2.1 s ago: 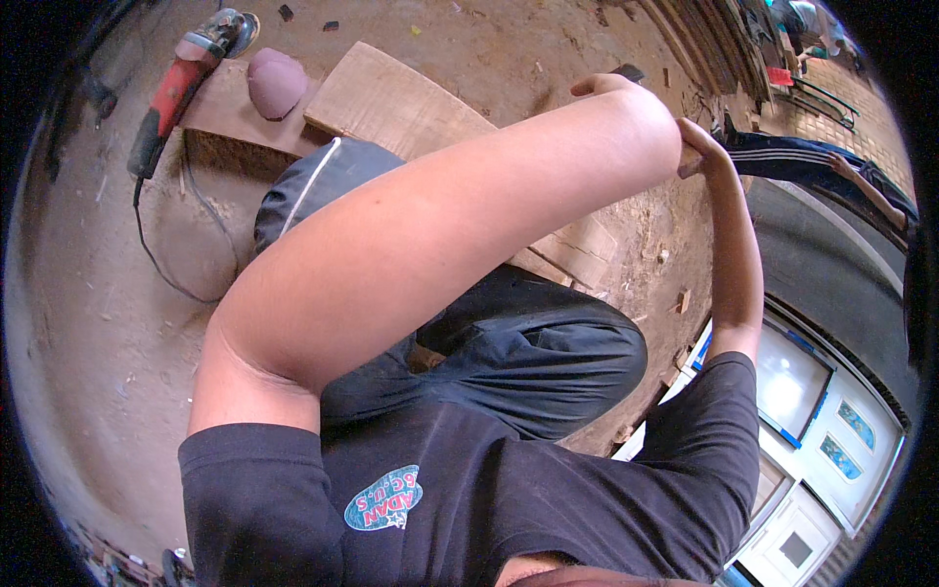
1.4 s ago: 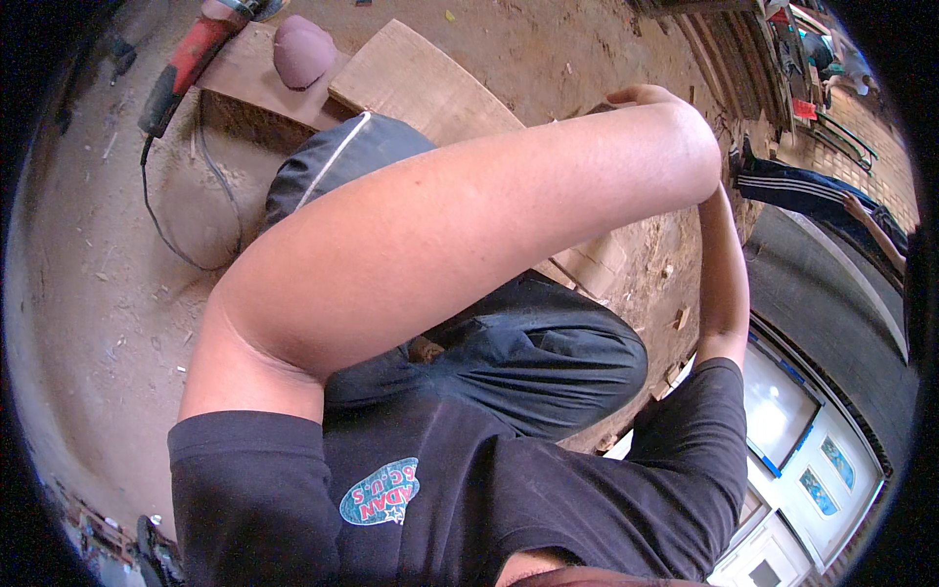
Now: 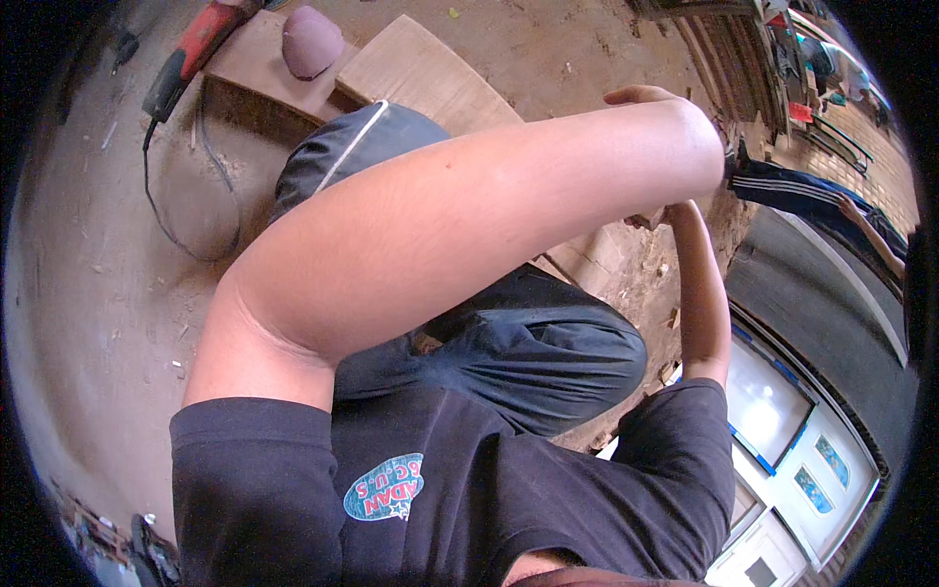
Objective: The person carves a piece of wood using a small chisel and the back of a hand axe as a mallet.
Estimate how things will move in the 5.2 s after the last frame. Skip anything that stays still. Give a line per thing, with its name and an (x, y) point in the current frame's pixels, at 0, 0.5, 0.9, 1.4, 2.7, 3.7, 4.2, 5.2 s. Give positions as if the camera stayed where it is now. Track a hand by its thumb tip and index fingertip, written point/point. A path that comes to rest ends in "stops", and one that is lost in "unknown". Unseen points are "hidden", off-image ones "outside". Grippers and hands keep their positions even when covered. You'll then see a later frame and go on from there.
hand axe with wooden handle: hidden (675, 272) (550, 329) (541, 325) (679, 292) (645, 276) (745, 377) (668, 314)
small chisel with wooden handle: hidden (601, 173) (608, 167) (608, 170) (614, 177) stops
left hand: (647, 182)/(649, 170) (607, 158)/(597, 150) (598, 166)/(611, 141) (608, 175)/(617, 141) (615, 188)/(615, 163) (624, 189)/(628, 166) (623, 198)/(626, 172) (625, 196)/(620, 168)
right hand: (644, 139)/(629, 148) (679, 322)/(666, 302) (550, 382)/(539, 348) (549, 329)/(522, 311) (620, 326)/(650, 277) (607, 311)/(620, 279) (726, 388)/(714, 351) (641, 332)/(641, 320)

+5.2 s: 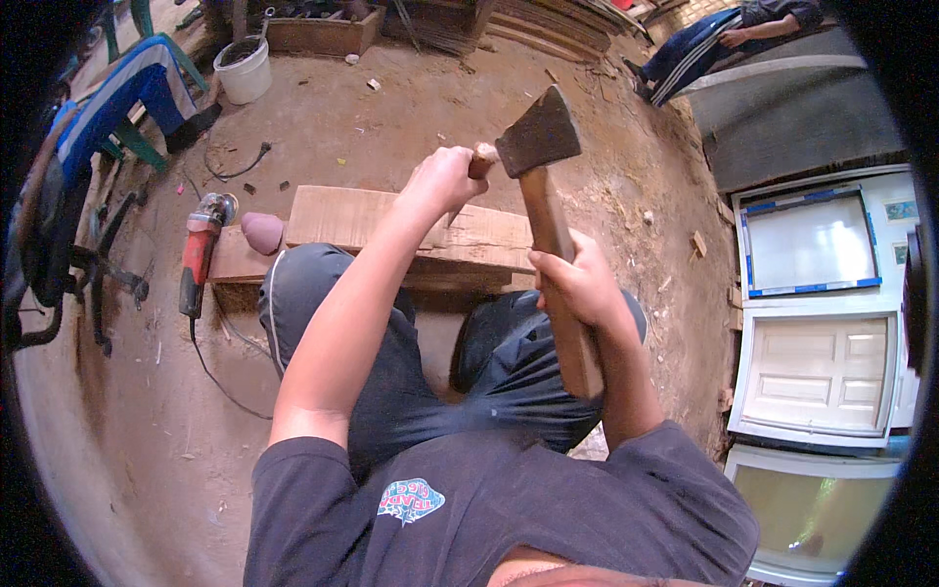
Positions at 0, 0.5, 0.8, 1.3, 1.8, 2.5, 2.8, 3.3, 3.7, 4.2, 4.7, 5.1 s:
hand axe with wooden handle: (547, 220) (545, 221) (629, 181) (556, 230) (532, 258) (478, 282) (488, 282) (483, 277) (487, 271) stops
small chisel with wooden handle: (471, 176) (472, 166) (482, 174) (492, 179) (471, 176) (465, 177) (470, 179) (470, 184) (479, 183) (470, 168) (454, 181) (454, 180)
left hand: (483, 184)/(469, 172) (482, 186)/(468, 174) (485, 188)/(472, 177) (488, 194)/(479, 185) (493, 172)/(470, 160) (466, 176)/(467, 154) (470, 179)/(471, 157) (476, 175)/(475, 150) (481, 177)/(474, 153) (469, 156)/(465, 138) (462, 163)/(446, 154) (468, 163)/(441, 158)
right hand: (533, 248)/(539, 243) (527, 253)/(534, 247) (598, 211)/(601, 204) (540, 252)/(542, 253) (528, 265)/(520, 272) (470, 267)/(463, 280) (475, 256)/(469, 263) (475, 263)/(461, 268) (478, 264)/(460, 269) stops

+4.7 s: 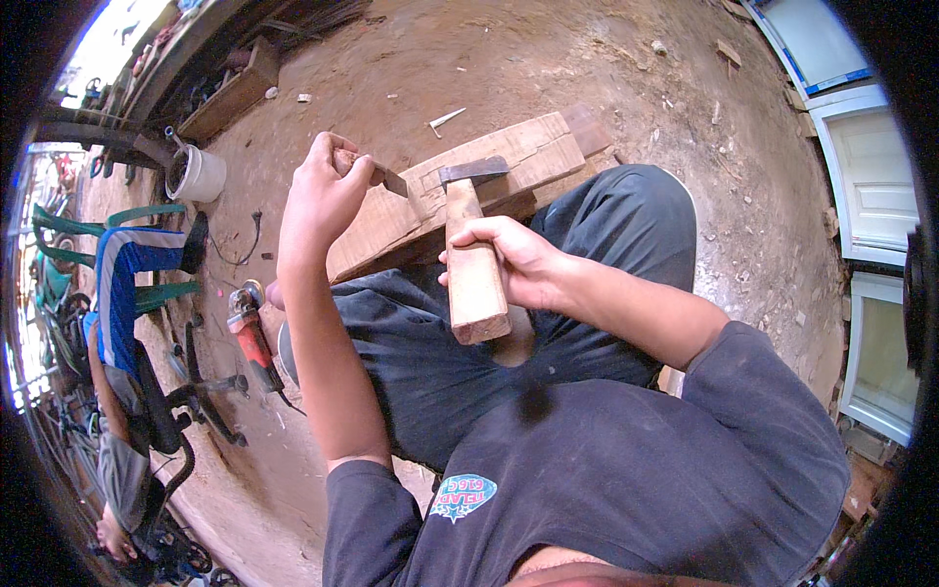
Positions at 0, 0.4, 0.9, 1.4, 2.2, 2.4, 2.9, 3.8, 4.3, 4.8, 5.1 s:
hand axe with wooden handle: (468, 235) (469, 235) (469, 233) (468, 233) (469, 232) (470, 229) (495, 217) (573, 150) (661, 142) (506, 157) (478, 182)
small chisel with wooden handle: (373, 172) (373, 170) (376, 170) (377, 169) (377, 164) (382, 165) (383, 184) (379, 180) (394, 159) stops
left hand: (364, 153)/(349, 152) (371, 147)/(349, 158) (373, 146)/(350, 153) (376, 144)/(353, 149) (381, 147)/(350, 151) (380, 146)/(355, 148) (387, 171)/(363, 165) (370, 188)/(342, 178) (412, 157)/(390, 155) (398, 164)/(385, 154) (398, 165)/(385, 155)
right hand: (452, 237)/(443, 250) (454, 236)/(443, 248) (452, 238)/(442, 248) (452, 239)/(443, 248) (451, 219)/(441, 236) (450, 212)/(438, 230) (474, 197)/(464, 208) (557, 150)/(535, 152) (628, 176)/(602, 143) (504, 234)/(492, 209) (477, 249)/(461, 209)

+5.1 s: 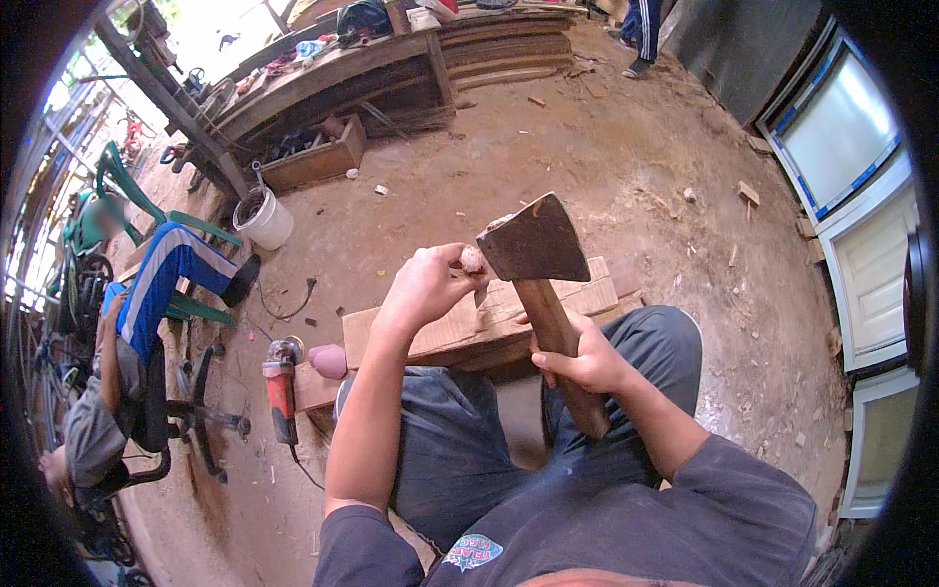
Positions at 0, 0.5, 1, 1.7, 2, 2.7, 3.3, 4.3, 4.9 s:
hand axe with wooden handle: (546, 305) (578, 294) (556, 350) (557, 364) stops
left hand: (481, 278)/(470, 267) (488, 254)/(456, 256) (493, 253)/(452, 264) (492, 257)/(453, 267) (490, 265)/(458, 261) (467, 281)/(458, 260) stops
right hand: (537, 357)/(527, 324) (567, 339)/(554, 319) (541, 342)/(533, 346) (539, 338)/(534, 351) stops

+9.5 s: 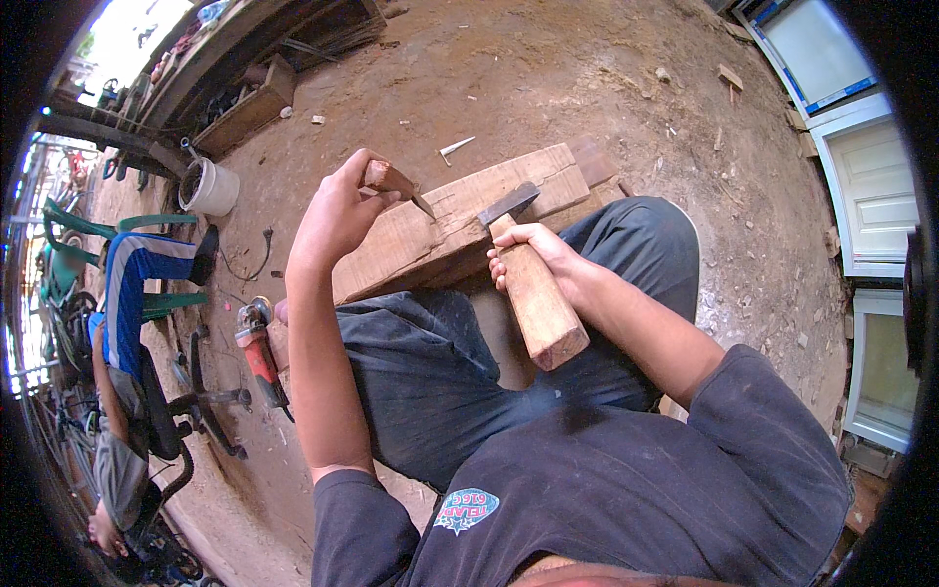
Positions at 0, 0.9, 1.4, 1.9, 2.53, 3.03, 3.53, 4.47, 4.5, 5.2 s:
hand axe with wooden handle: (522, 264) (524, 265) (524, 265) (520, 267) (506, 253) (517, 225) (513, 221) (518, 68) (508, 71) (501, 176)
small chisel with wooden handle: (399, 185) (400, 186) (401, 185) (403, 180) (399, 179) (399, 181) (421, 167) (430, 166) (428, 165) (433, 150)
left hand: (394, 195)/(380, 173) (397, 197)/(382, 176) (395, 196)/(386, 173) (404, 193)/(397, 169) (406, 187)/(397, 168) (410, 176)/(402, 172) (441, 164)/(424, 157) (446, 159)/(428, 156) (443, 161)/(425, 157) (449, 157)/(432, 151)
right hand: (497, 239)/(496, 250) (497, 239)/(496, 251) (498, 240)/(496, 251) (493, 248)/(492, 259) (493, 264)/(482, 253) (499, 260)/(496, 237) (511, 255)/(506, 230) (479, 157)/(470, 113) (481, 164)/(476, 125) (508, 200)/(513, 188)

